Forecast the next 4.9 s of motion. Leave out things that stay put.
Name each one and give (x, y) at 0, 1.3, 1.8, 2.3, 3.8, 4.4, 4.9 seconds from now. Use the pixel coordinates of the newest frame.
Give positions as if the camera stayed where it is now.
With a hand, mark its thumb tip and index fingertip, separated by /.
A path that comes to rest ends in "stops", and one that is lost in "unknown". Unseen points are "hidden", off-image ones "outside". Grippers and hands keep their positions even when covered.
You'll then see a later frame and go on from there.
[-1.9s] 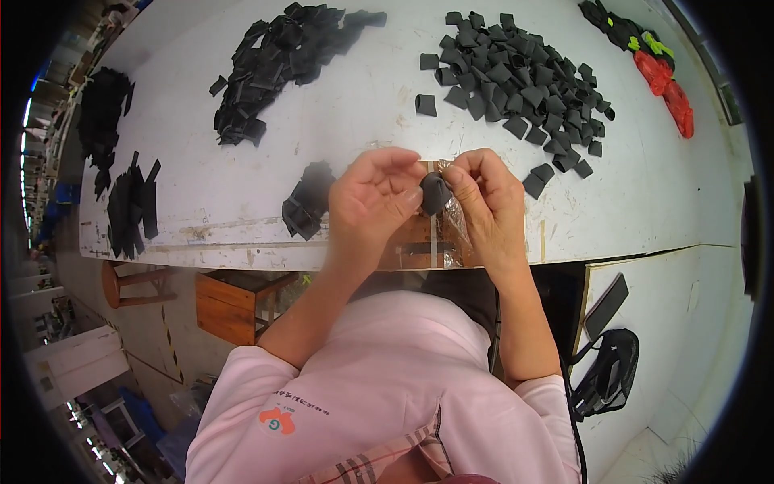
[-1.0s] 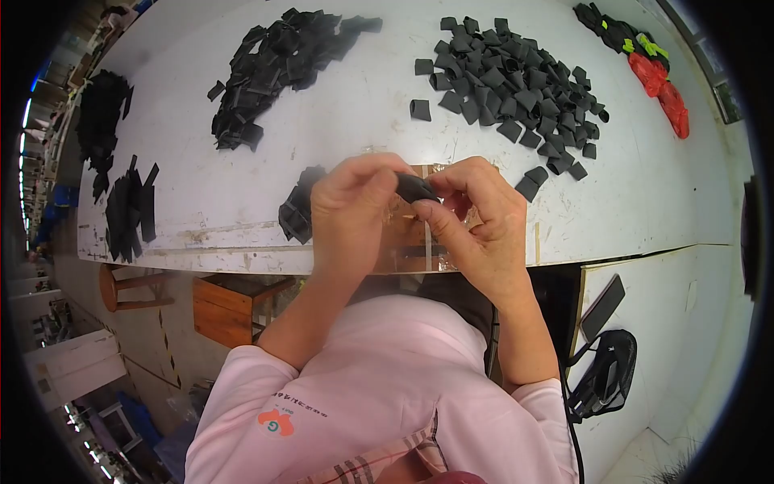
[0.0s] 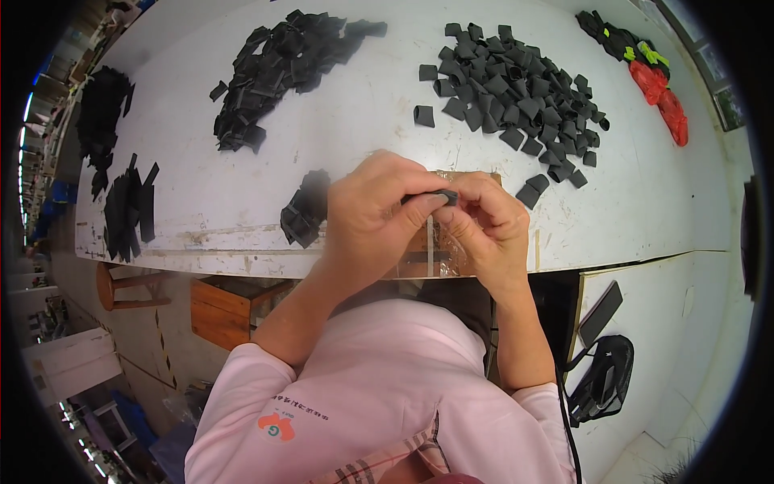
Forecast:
small black fabric sleeve: (435, 197) (498, 173) hidden hidden hidden hidden hidden
small black fabric sleeve: hidden hidden (298, 217) (435, 254) (432, 225) (432, 207) (416, 195)
left hand: (432, 199)/(439, 187) (361, 205)/(358, 197) (302, 227)/(297, 222) (411, 254)/(420, 241) (402, 214)/(406, 200) (410, 202)/(417, 179) (392, 181)/(395, 175)
right hand: (439, 208)/(443, 197) (497, 166)/(491, 164) (409, 260)/(412, 257) (446, 228)/(436, 236) (452, 211)/(443, 235) (442, 184)/(438, 204) (425, 220)/(442, 195)

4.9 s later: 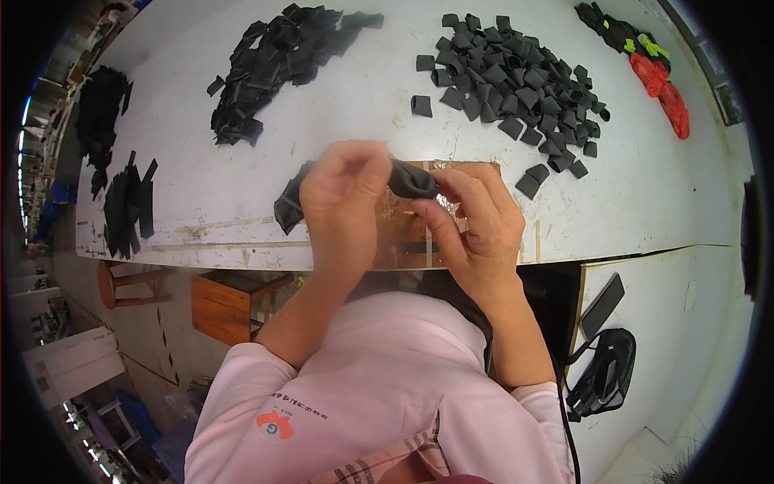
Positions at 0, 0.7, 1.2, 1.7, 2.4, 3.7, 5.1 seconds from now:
small black fabric sleeve: hidden hidden hidden hidden (302, 208) (421, 226) (425, 190)
left hand: (387, 167)/(390, 161) (402, 187)/(408, 180) (291, 214)/(270, 200) (297, 207)/(298, 205) (292, 190)/(292, 191) (407, 223)/(404, 223) (400, 177)/(411, 168)
right hand: (421, 207)/(438, 181) (440, 193)/(445, 189) (485, 171)/(466, 178) (436, 224)/(426, 237) (418, 237)/(411, 249) (432, 234)/(433, 223) (434, 168)/(435, 193)

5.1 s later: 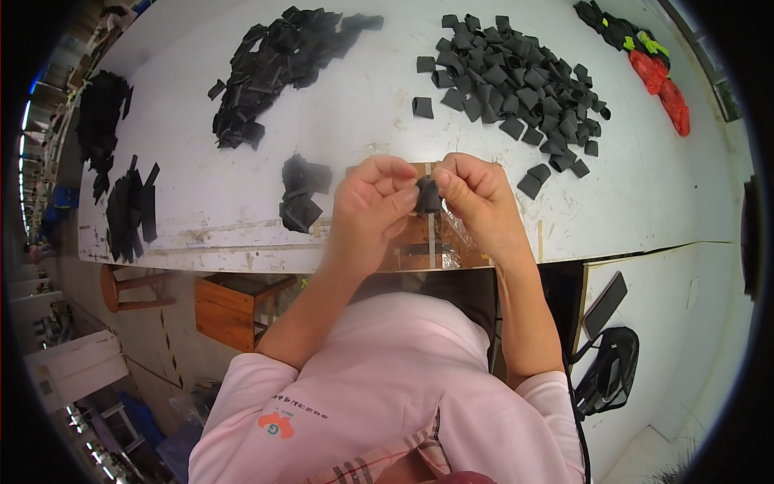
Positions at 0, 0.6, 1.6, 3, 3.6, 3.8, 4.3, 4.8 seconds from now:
small black fabric sleeve: (427, 195) (430, 200) (407, 189) hidden hidden hidden hidden hidden
small black fabric sleeve: hidden hidden hidden hidden (305, 206) (318, 200) (445, 249) (445, 244)
left hand: (401, 182)/(413, 172) (416, 177)/(416, 148) (369, 177)/(380, 178) (314, 206)/(297, 194) (304, 227)/(307, 215) (321, 210)/(320, 208) (423, 247)/(427, 240) (429, 249)/(430, 244)
right hand: (436, 173)/(437, 197) (445, 182)/(454, 184) (436, 197)/(441, 191) (556, 121)/(545, 117) (449, 227)/(443, 230) (430, 240)/(430, 239) (453, 221)/(447, 235) (454, 216)/(446, 229)

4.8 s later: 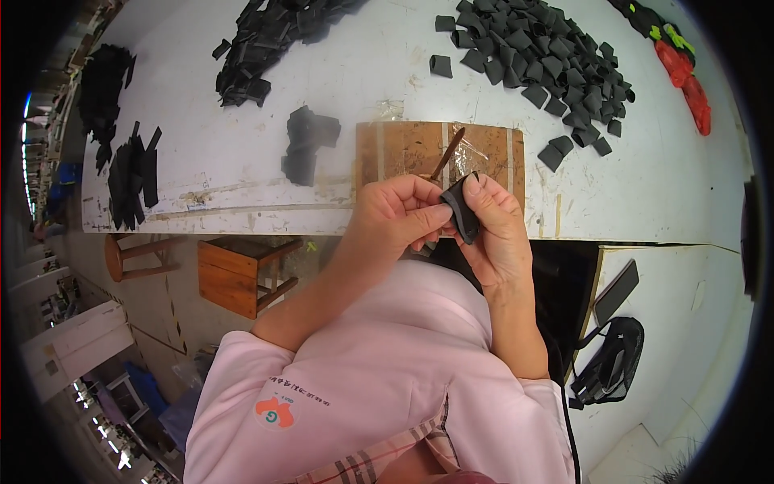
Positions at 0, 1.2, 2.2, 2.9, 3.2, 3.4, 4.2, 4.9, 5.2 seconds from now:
small black fabric sleeve: (462, 207) (448, 175) (459, 165) (430, 157) (431, 162) (457, 159) (535, 119) stops
small black fabric sleeve: hidden hidden hidden hidden hidden hidden (314, 159) (419, 189) (419, 188)
left hand: (444, 210)/(445, 206) (420, 158)/(426, 143) (447, 147)/(454, 118) (395, 140)/(403, 131) (397, 149)/(402, 142) (410, 153)/(415, 141) (313, 170)/(309, 168) (412, 192)/(410, 190) (412, 191)/(413, 190)
right hand: (474, 177)/(464, 191) (474, 147)/(462, 174) (472, 145)/(484, 135) (465, 160)/(469, 150) (458, 164)/(460, 149) (471, 160)/(474, 151) (408, 215)/(410, 218) (423, 203)/(432, 205) (420, 209)/(431, 201)

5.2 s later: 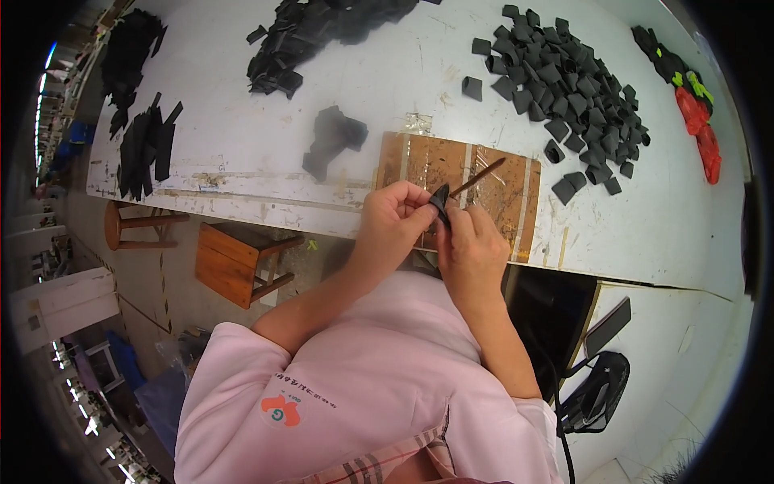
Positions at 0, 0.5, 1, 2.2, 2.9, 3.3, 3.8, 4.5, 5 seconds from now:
small black fabric sleeve: (440, 204) (456, 207) (467, 211) (493, 180) (468, 169) (462, 170) (475, 168) (506, 170) hidden
left hand: (434, 206)/(435, 205) (448, 209)/(447, 204) (447, 205)/(453, 196) (474, 162)/(478, 125) (439, 158)/(445, 152) (432, 159)/(438, 153) (491, 173)/(493, 159) (478, 167)/(474, 155) (322, 143)/(316, 143)
right hand: (438, 225)/(451, 219) (460, 220)/(463, 209) (484, 214)/(473, 207) (498, 174)/(510, 171) (486, 183)/(494, 171) (483, 181)/(489, 171) (495, 182)/(495, 172) (502, 178)/(508, 176) (500, 198)/(489, 200)

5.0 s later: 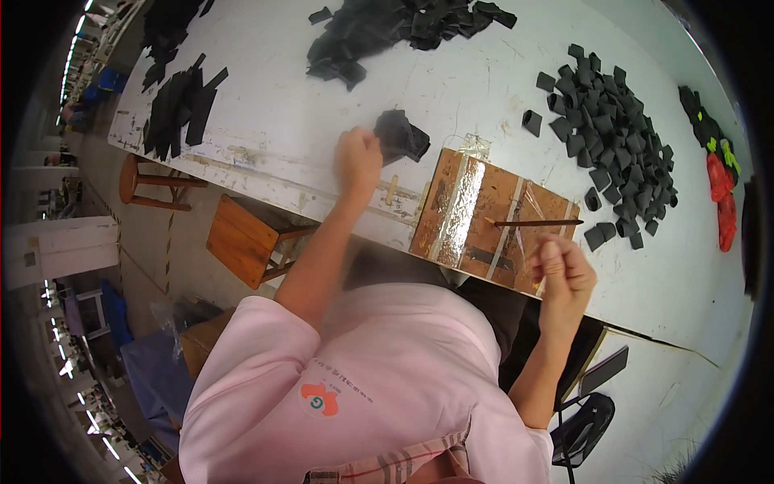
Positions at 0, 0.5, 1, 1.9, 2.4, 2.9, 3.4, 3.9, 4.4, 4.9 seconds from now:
small black fabric sleeve: hidden (454, 173) (491, 213) (514, 251) (502, 253) (525, 241) (539, 242) (541, 258) (559, 222) (544, 233)
small black fabric sleeve: hidden (439, 184) (468, 221) (467, 211) (466, 206) (466, 206) (466, 206) (466, 206) hidden hidden
left hand: (377, 141)/(370, 140) (430, 162)/(429, 161) (473, 200)/(470, 200) (501, 231)/(498, 232) (506, 244)/(503, 243) (519, 240)/(517, 235) (528, 231)/(529, 228) (531, 269)/(543, 250) (537, 197)/(552, 183) (533, 220)/(546, 202)
right hand: (552, 242)/(540, 240) (489, 262)/(490, 259) (496, 255)/(512, 248) (525, 244)/(515, 245) (506, 246)/(503, 245) (528, 252)/(531, 247) (557, 246)/(546, 246) (564, 248)/(549, 239) (587, 212)/(575, 231) (567, 215)/(557, 237)

